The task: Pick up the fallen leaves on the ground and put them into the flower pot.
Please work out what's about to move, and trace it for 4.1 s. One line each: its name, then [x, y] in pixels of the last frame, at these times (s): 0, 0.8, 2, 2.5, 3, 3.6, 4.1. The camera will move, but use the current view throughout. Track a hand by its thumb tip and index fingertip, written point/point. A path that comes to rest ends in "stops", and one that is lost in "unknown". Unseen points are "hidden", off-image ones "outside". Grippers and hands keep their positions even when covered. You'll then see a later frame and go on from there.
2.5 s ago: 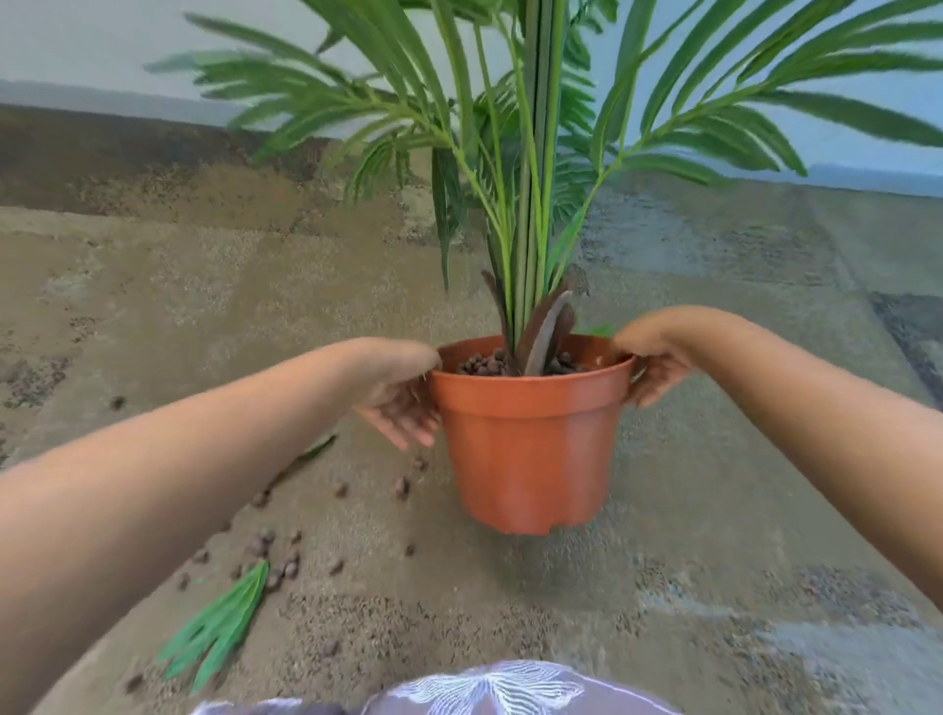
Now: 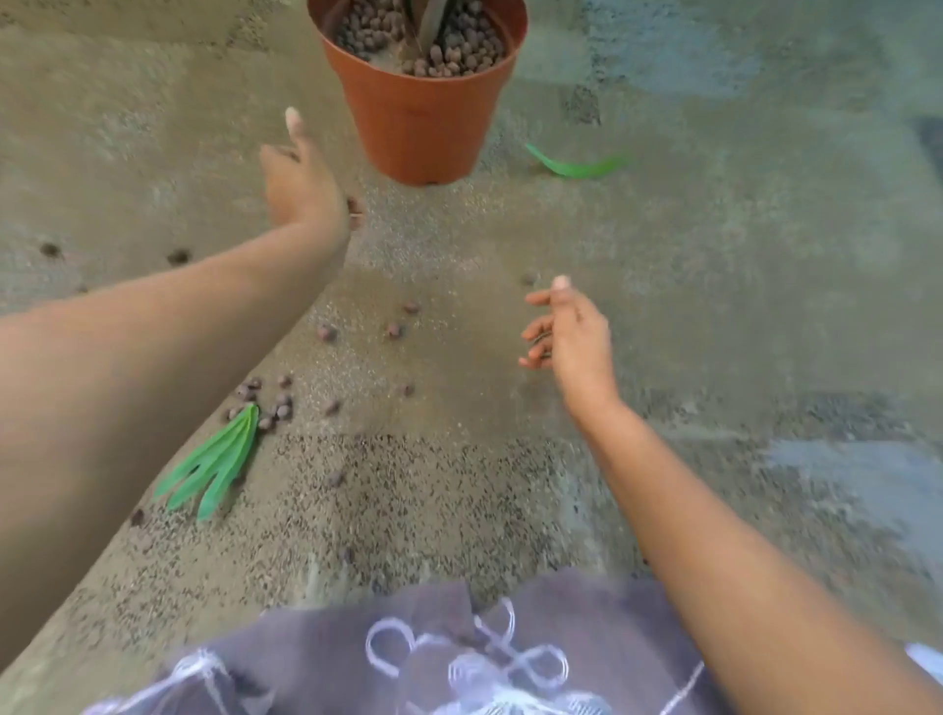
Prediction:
left hand: [289, 109]/[316, 159] [357, 233]/[378, 267] [281, 237]/[307, 266] [316, 291]/[322, 308] [286, 293]/[296, 313] [315, 308]/[323, 326] [461, 347]/[484, 377]

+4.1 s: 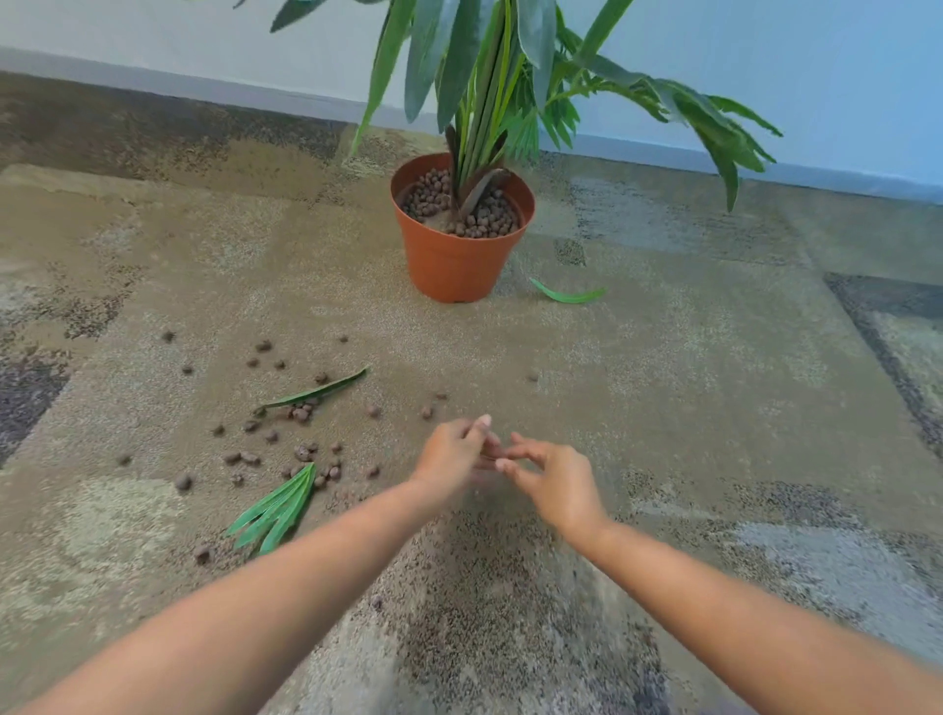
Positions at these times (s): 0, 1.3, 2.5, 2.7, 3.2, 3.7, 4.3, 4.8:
curved light green leaf: [564, 296] [564, 296] [204, 322] [193, 331] [147, 342] [162, 363] [236, 314] [331, 259]
left hand: [483, 415]/[499, 441] [443, 336]/[461, 334] [190, 290]/[186, 299] [196, 312]/[196, 322] [171, 304]/[145, 314] [177, 324]/[148, 345] [227, 303]/[230, 315] unknown
right hand: [493, 465]/[488, 449] [521, 299]/[540, 288] [537, 394]/[516, 386] [531, 380]/[516, 369] [400, 320]/[398, 311] [347, 334]/[343, 322] [331, 301]/[324, 286] [452, 189]/[450, 184]

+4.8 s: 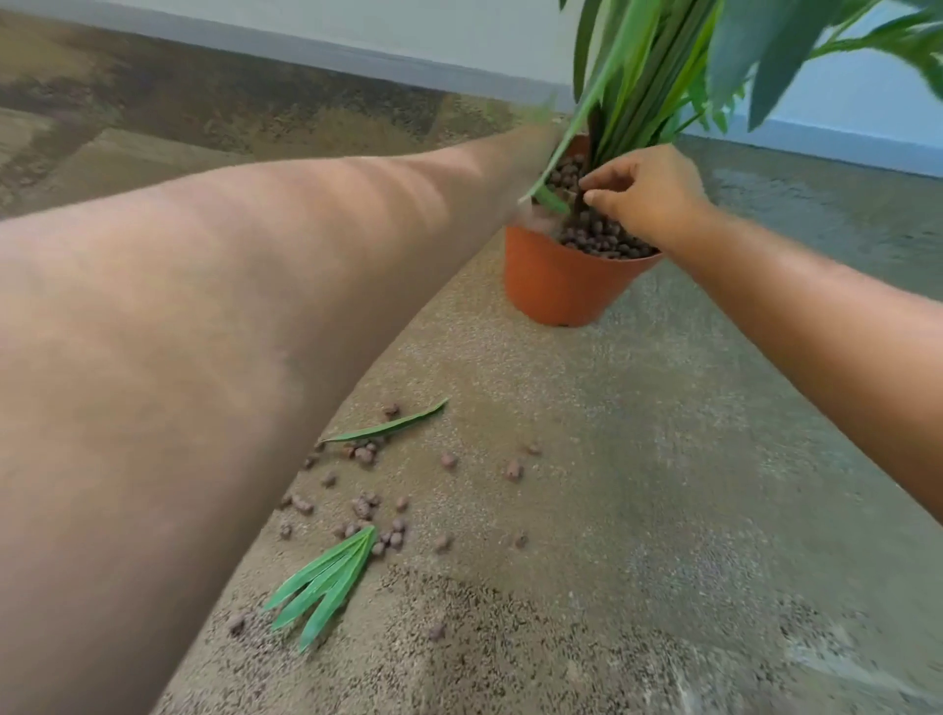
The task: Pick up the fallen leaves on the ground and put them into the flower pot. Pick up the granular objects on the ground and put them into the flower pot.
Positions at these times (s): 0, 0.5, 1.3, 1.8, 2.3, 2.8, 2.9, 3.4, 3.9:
curved light green leaf: [422, 271] [558, 204] stops
brown clay pebble: [330, 360] [330, 360] [330, 360] [330, 360] [330, 360] [348, 378] [353, 370] hidden hidden
right hand: [589, 188]/[584, 181] [505, 223]/[506, 189] [385, 406]/[360, 380] [419, 399]/[383, 397] [373, 372]/[316, 335] [360, 380]/[350, 376] [360, 380]/[348, 374] [494, 239]/[493, 222] [622, 211]/[647, 175]

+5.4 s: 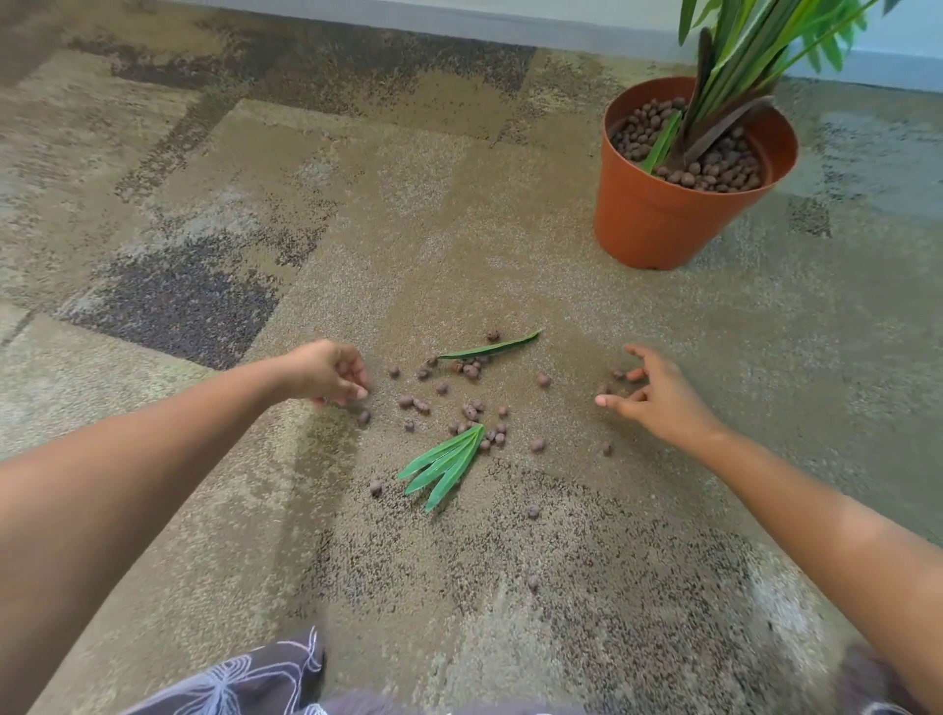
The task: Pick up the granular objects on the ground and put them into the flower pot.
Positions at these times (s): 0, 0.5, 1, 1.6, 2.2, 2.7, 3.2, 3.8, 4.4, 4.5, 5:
long narrow dark green leaf: [491, 348] [491, 348] [491, 348] [491, 348] [491, 348] [472, 348] [599, 316] [693, 127] [674, 155] [674, 172] [674, 172]
brown clay pebble: [604, 391] [604, 379] [617, 331] hidden hidden hidden hidden hidden hidden hidden hidden
left hand: [361, 400]/[361, 394] [362, 424]/[368, 417] [460, 325]/[458, 321] [694, 86]/[675, 111] [430, 310]/[440, 311] [391, 381]/[388, 364] [435, 360]/[432, 355] [562, 210]/[565, 208] [539, 192]/[561, 178] [490, 249]/[515, 237] [361, 453]/[340, 454]
right hand: [597, 398]/[620, 340] [595, 390]/[596, 374] [596, 333]/[605, 321] [694, 126]/[701, 141] [517, 332]/[490, 306] [514, 339]/[498, 340] [588, 334]/[594, 338] [684, 178]/[684, 173] [659, 179]/[653, 152] [616, 255]/[600, 230] [607, 465]/[606, 434]

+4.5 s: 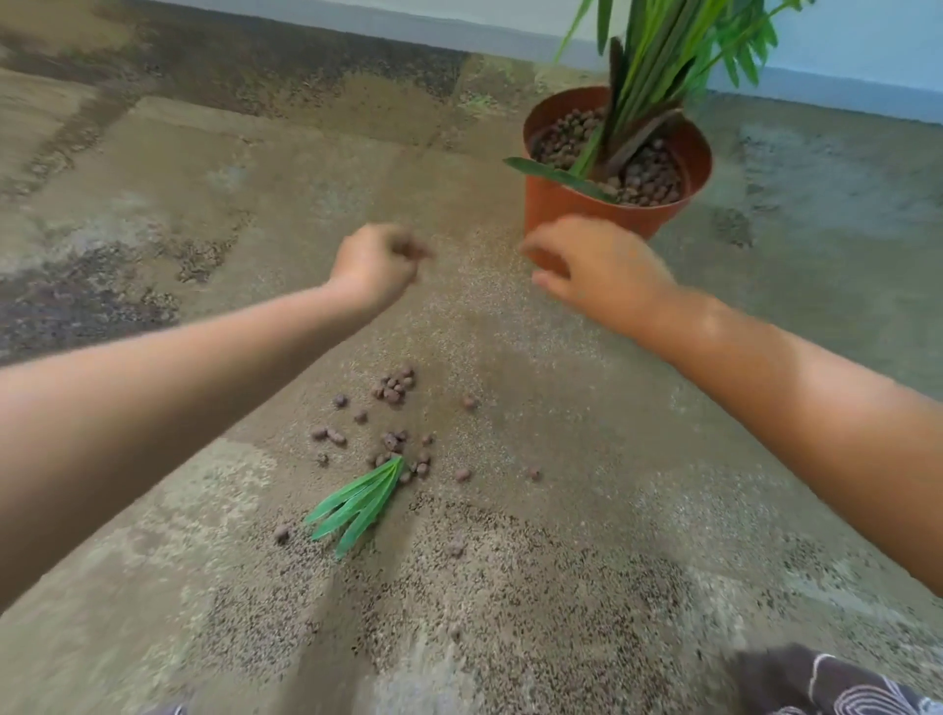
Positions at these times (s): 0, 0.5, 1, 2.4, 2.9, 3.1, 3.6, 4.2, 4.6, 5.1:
fan-shaped green leaf: [357, 501] [357, 501] [357, 501] [357, 501] [357, 501] [357, 501] [357, 501] [357, 501] [357, 501] [347, 482]
brown clay pebble: [533, 475] [533, 475] [474, 486] hidden hidden hidden hidden hidden hidden hidden
left hand: [402, 264]/[430, 252] [263, 495]/[240, 496] [295, 509]/[293, 507] [419, 319]/[415, 314] [553, 99]/[535, 96] [442, 155]/[425, 164] [334, 424]/[320, 426] [328, 473]/[321, 459] [344, 454]/[344, 452] [367, 493]/[352, 467]
right hand: [533, 272]/[517, 245] [536, 491]/[535, 457] [482, 504]/[471, 501] [487, 333]/[493, 319] [621, 138]/[630, 131] [569, 191]/[586, 194] [434, 603]/[426, 572] [451, 585]/[453, 585] [457, 590]/[459, 586] [478, 473]/[465, 470]

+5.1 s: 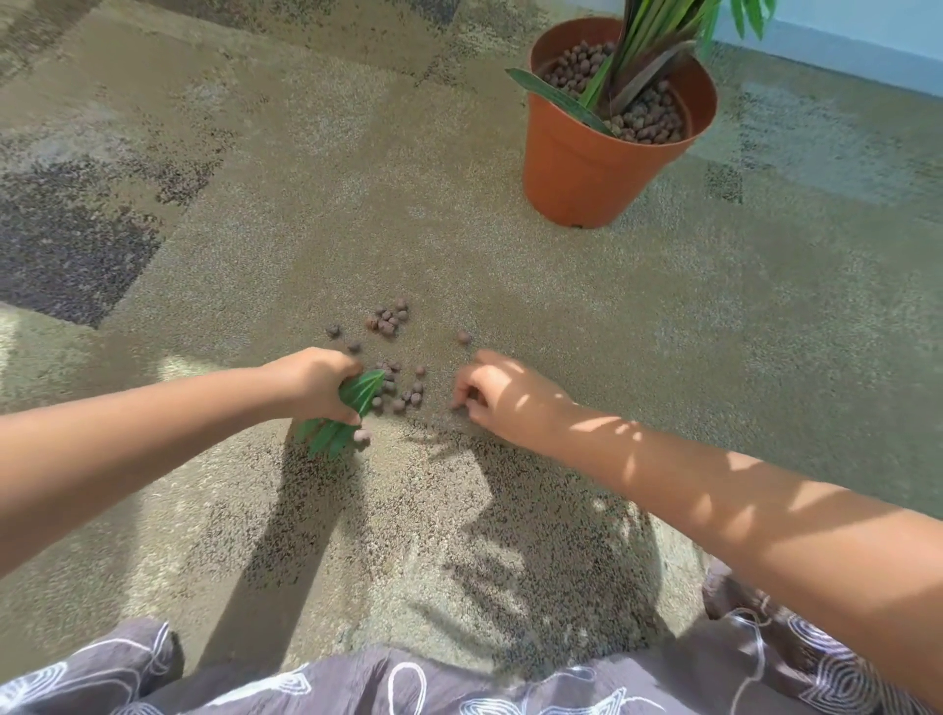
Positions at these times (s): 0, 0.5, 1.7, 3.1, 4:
long narrow dark green leaf: [558, 99] [558, 99] [560, 85] [587, 101] [587, 101]
fan-shaped green leaf: [342, 408] [326, 388] [573, 94] stops
left hand: [360, 421]/[346, 396] [338, 394]/[334, 388] [520, 24]/[524, 21] [379, 447]/[344, 423] [387, 402]/[376, 374]
right hand: [471, 403]/[459, 400] [457, 392]/[449, 385] [618, 110]/[571, 110] [432, 355]/[439, 307] [438, 390]/[417, 375]

